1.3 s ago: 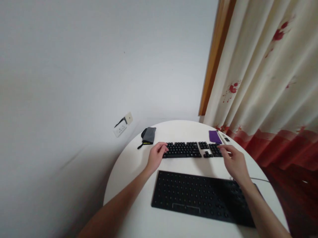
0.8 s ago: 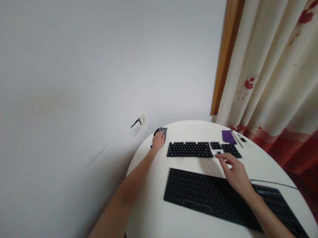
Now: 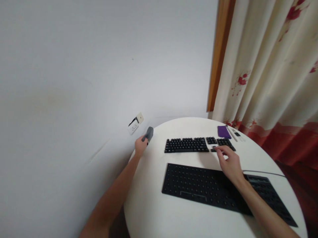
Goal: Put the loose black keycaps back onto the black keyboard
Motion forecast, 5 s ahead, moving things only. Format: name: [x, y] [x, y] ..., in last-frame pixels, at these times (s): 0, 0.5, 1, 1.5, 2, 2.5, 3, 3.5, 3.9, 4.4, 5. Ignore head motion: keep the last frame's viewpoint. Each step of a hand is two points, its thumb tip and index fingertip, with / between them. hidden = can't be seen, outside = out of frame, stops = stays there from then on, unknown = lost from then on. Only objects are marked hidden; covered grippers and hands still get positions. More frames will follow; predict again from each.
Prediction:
gray and yellow cleaning cloth: [148, 136] [166, 170] [187, 192] [213, 225] [227, 233] [218, 206] [174, 178] [213, 182] [273, 185] [267, 186] [226, 173]
black keyboard without keycaps: [222, 190] [222, 190] [222, 190] [219, 188] [227, 195] [228, 198] [225, 198] [223, 200] [229, 197] [226, 195] [223, 198]
left hand: [147, 139]/[148, 137] [158, 173]/[162, 168] [179, 188]/[179, 176] [168, 189]/[171, 173] [176, 194]/[175, 167] [177, 215]/[173, 171] [176, 210]/[175, 173] [176, 206]/[174, 170] stops
right hand: [218, 150]/[215, 150] [175, 168]/[169, 166] [190, 171]/[184, 173] [211, 207]/[211, 200] [225, 210]/[223, 214] [206, 192]/[207, 191] [178, 178]/[175, 176] [216, 179]/[213, 179] [287, 188]/[268, 180] [282, 192]/[260, 180] [234, 176]/[224, 170]

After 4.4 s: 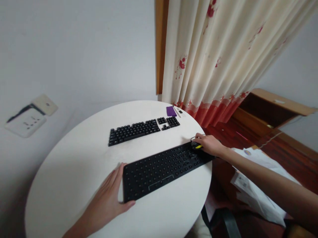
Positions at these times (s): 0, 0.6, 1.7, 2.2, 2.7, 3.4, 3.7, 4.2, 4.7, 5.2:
gray and yellow cleaning cloth: [197, 145] [174, 147] [149, 178] [184, 161] [153, 178] [130, 167] [148, 175] [133, 171] [119, 180] [121, 187]
black keyboard without keycaps: [175, 163] [173, 167] [174, 166] [173, 166] [172, 166] [171, 169] [173, 168] stops
left hand: [130, 195]/[122, 164] [131, 197]/[122, 164] [132, 204]/[122, 166] unknown
right hand: [204, 146]/[194, 143] [179, 147]/[172, 144] [147, 176]/[148, 176] [189, 157]/[180, 159] [155, 173]/[151, 176] [136, 168]/[125, 169] [154, 174]/[148, 174] [138, 172]/[131, 171] [127, 181]/[117, 178] [128, 186]/[123, 187]

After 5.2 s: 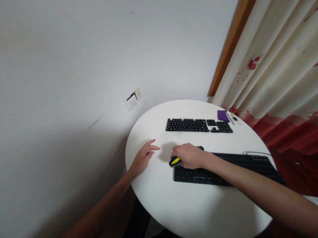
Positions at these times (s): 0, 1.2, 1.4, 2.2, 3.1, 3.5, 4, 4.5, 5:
gray and yellow cleaning cloth: [175, 161] [172, 164] [172, 159] [172, 184] [187, 192] [207, 186] [169, 183] [186, 191] [193, 184]
left hand: [154, 151]/[155, 140] [150, 155]/[155, 154] [151, 156]/[155, 155] [152, 158]/[157, 159] [172, 176]/[177, 148] [175, 183]/[176, 148] [173, 171]/[176, 149] [175, 183]/[176, 147] [176, 185]/[176, 148]
right hand: [181, 162]/[176, 162] [176, 170]/[174, 168] [177, 162]/[176, 160] [179, 185]/[173, 184] [185, 188]/[185, 186] [214, 186]/[204, 181] [176, 179]/[170, 178] [190, 187]/[187, 184] [205, 192]/[194, 184]

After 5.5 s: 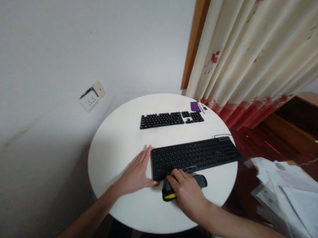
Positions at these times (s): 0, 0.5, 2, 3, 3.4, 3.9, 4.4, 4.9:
gray and yellow cleaning cloth: [169, 190] [220, 172] [211, 171] [166, 191] [214, 176] [234, 158] [158, 183] [195, 172]
right hand: [178, 185]/[169, 180] [229, 180]/[217, 166] [221, 175]/[204, 161] [167, 186]/[164, 184] [222, 178]/[208, 167] [239, 161]/[228, 150] [162, 177]/[157, 179] [200, 170]/[189, 169]

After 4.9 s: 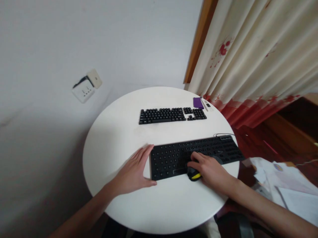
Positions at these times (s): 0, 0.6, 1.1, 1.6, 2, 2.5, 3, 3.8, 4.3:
gray and yellow cleaning cloth: [195, 173] [240, 157] [255, 149] [158, 178] [161, 177] [196, 163] [230, 158] [234, 143] [151, 175]
right hand: [201, 172]/[189, 169] [250, 163]/[233, 154] [259, 153]/[247, 145] [159, 174]/[157, 173] [165, 173]/[164, 172] [204, 167]/[192, 162] [240, 164]/[225, 155] [239, 149]/[228, 140] [151, 169]/[152, 166]

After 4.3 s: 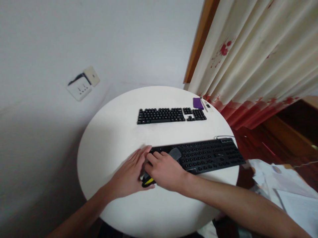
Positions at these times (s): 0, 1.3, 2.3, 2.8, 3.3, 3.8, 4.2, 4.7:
gray and yellow cleaning cloth: [149, 178] [238, 150] [189, 155] [153, 165] [193, 156] [230, 148] [258, 153] [215, 148]
right hand: [149, 172]/[150, 168] [245, 155]/[232, 152] [197, 157]/[183, 150] [159, 166]/[155, 160] [200, 159]/[193, 155] [237, 152]/[225, 148] [258, 154]/[253, 153] [222, 152]/[209, 144]

